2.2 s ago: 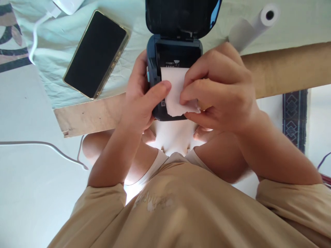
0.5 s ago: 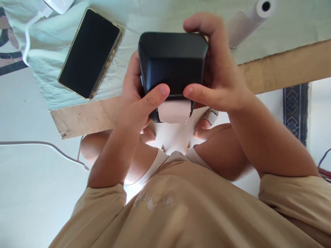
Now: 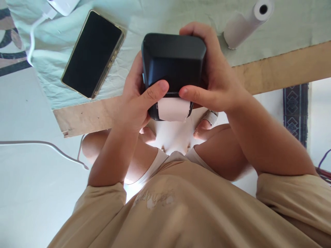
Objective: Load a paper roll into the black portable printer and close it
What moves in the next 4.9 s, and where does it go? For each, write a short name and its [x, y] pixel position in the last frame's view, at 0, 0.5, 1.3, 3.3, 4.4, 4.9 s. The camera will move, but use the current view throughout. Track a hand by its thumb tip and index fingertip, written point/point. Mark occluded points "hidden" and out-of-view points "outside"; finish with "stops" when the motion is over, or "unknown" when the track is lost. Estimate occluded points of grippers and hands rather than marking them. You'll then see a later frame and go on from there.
black portable printer: [173, 74] [169, 69] [173, 71] [165, 70] stops
white paper roll with wide black core: [174, 109] [173, 101] [175, 72] [220, 39] [210, 48] [210, 48]
white paper roll with narrow core: [248, 24] [248, 24] [248, 24] [248, 24] [253, 14] [280, 7]
left hand: [166, 84]/[164, 45] [137, 46]/[165, 41] [139, 52]/[167, 61] [124, 51]/[163, 59] [132, 50]/[160, 62] [124, 45]/[160, 61]
right hand: [181, 99]/[178, 38] [184, 86]/[183, 21] unknown

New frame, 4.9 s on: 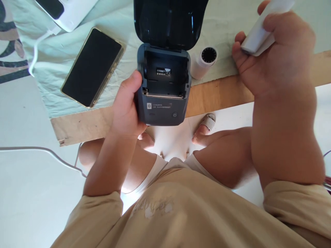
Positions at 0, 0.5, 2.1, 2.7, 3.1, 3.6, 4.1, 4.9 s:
black portable printer: [164, 83] [165, 85] [169, 86] [166, 84] [170, 88] [169, 88] [169, 88] [166, 85]
white paper roll with narrow core: [264, 29] [188, 65] [173, 97] [170, 115] [167, 122] [167, 122] [169, 119] [164, 117]
left hand: [123, 62]/[157, 75] [144, 67]/[160, 71] [164, 109]/[155, 60] [164, 108]/[155, 62] [159, 94]/[163, 73] [163, 100]/[164, 73] [141, 69]/[161, 72] [137, 69]/[154, 78]
right hand: [263, 22]/[260, 7] [184, 82]/[198, 81] [231, 37]/[217, 20] [182, 100]/[178, 89] [178, 109]/[175, 60] [177, 111]/[173, 67] [181, 107]/[175, 85] [176, 109]/[173, 76]

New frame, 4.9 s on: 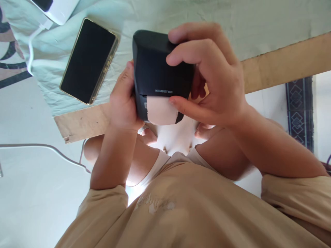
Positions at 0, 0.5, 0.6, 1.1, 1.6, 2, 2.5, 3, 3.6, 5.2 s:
black portable printer: [162, 74] [168, 76] [168, 77] [169, 78] [166, 79] [167, 79] [165, 78] [163, 76] [163, 80] [162, 79]
white paper roll with wide black core: [206, 49] [206, 49] [206, 49] [206, 49] [206, 49] [206, 49] [206, 49] [202, 46] [210, 49] [163, 70]
white paper roll with narrow core: [162, 110] [171, 79] [170, 78] [177, 87] [226, 51] [271, 17] [252, 19] stops
left hand: [131, 59]/[149, 67] [149, 66]/[162, 67] [153, 69]/[166, 68] [146, 69]/[164, 75] [140, 63]/[161, 66] [141, 60]/[159, 69] [140, 62]/[155, 72] [135, 62]/[152, 70] [143, 68]/[160, 66] [136, 71]/[153, 66]

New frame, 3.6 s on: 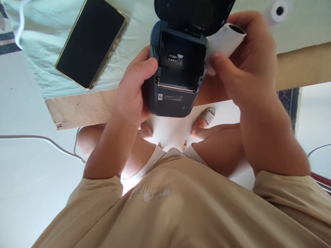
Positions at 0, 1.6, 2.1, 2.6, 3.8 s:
white paper roll with wide black core: [225, 45] [178, 60] [175, 72] [180, 76] [178, 102]
left hand: [160, 54]/[176, 55] [151, 57]/[168, 55] [173, 80]/[165, 41] [171, 97]/[160, 33] [164, 78]/[167, 46]
right hand: [213, 62]/[217, 34] [193, 63]/[184, 64] [179, 93]/[181, 91] unknown

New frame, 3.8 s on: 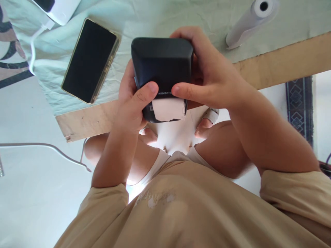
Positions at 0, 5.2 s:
white paper roll with wide black core: [169, 109] [181, 70]
left hand: [152, 89]/[154, 57] [147, 73]/[139, 39]
right hand: [171, 94]/[168, 47] [191, 83]/[187, 60]

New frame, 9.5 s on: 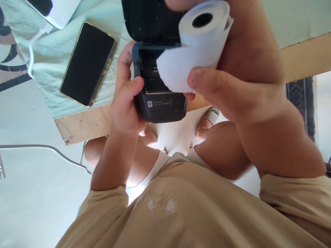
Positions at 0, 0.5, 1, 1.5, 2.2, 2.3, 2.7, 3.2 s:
white paper roll with narrow core: [202, 45] hidden hidden [172, 62] [161, 78] [161, 78] [163, 79] [161, 82]
left hand: [132, 81]/[141, 44] [136, 84]/[139, 46] [135, 86]/[142, 48] [135, 86]/[137, 45] [136, 95]/[143, 51] [138, 92]/[143, 50] [138, 85]/[142, 48] [147, 104]/[141, 45]

